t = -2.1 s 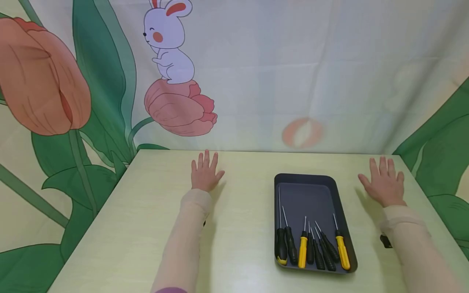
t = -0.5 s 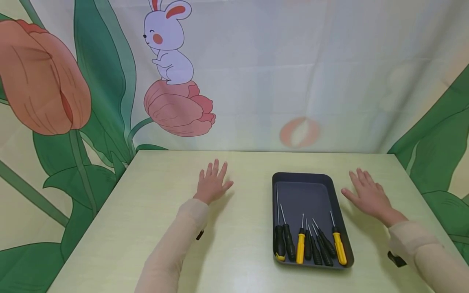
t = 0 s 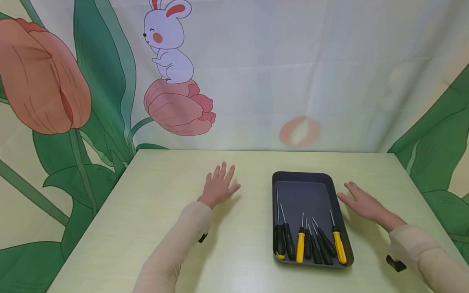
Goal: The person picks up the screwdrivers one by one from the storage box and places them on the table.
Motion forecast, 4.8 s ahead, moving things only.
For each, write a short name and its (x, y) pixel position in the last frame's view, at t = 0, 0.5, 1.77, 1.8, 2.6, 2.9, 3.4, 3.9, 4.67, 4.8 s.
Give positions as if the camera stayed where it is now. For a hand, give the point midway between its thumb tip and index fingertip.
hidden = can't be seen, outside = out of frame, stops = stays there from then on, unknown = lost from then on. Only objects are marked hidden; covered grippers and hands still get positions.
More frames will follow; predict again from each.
right hand: (325, 184) (323, 187) (320, 201) (320, 201) (321, 209) stops

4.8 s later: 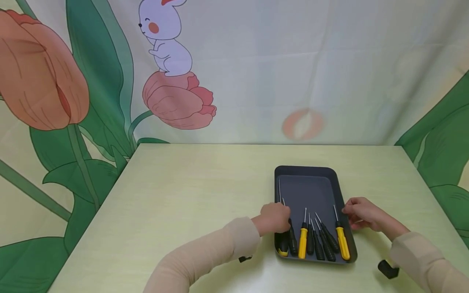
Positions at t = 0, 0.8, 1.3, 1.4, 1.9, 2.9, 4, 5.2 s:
long screwdriver with black handle and yellow end: (281, 225) (281, 225) (282, 225) (282, 225) (283, 226) (284, 226) (287, 219) (289, 211)

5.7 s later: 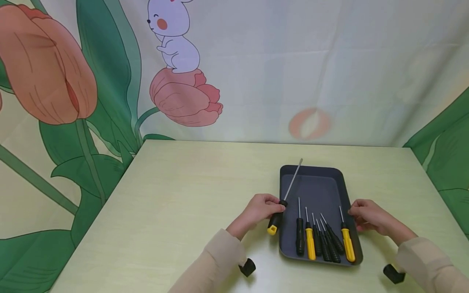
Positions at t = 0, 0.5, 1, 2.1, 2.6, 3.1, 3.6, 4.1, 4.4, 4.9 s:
long screwdriver with black handle and yellow end: (284, 202) (269, 194) (255, 190) (226, 188) (217, 189) (209, 190) (204, 191) stops
left hand: (272, 200) (260, 192) (247, 188) (221, 186) (214, 187) (207, 188) (202, 189) stops

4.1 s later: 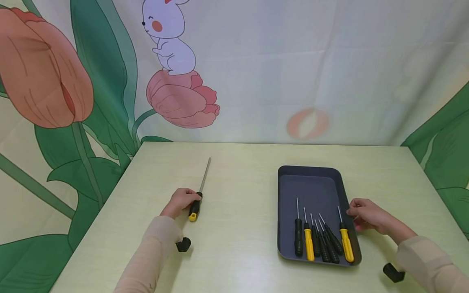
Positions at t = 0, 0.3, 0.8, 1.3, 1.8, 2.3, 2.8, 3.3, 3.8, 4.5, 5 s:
left hand: (198, 191) (198, 191) (197, 191) (195, 191) (193, 187) (195, 181) (204, 178) (216, 179) (227, 184) (239, 192) (249, 197)

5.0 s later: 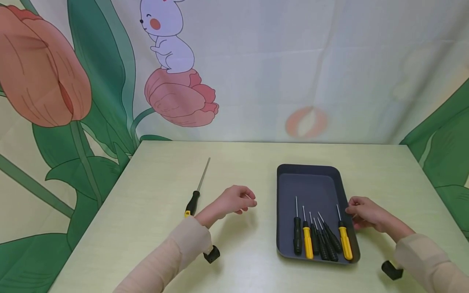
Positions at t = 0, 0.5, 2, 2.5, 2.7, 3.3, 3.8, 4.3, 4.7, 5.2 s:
left hand: (248, 196) (257, 201) (282, 211) (285, 211) (286, 211) (284, 212) (286, 214) stops

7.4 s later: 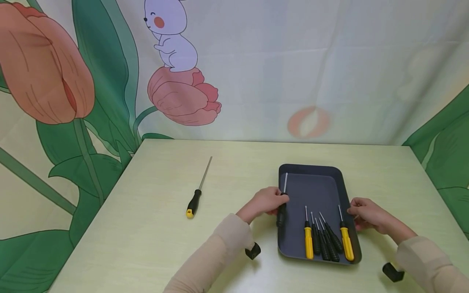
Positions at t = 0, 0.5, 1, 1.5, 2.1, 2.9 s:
black-handled screwdriver: (283, 201) (274, 198) (264, 196) (255, 194) (243, 191) (225, 189)
left hand: (273, 195) (266, 192) (257, 191) (249, 189) (238, 188) (223, 184)

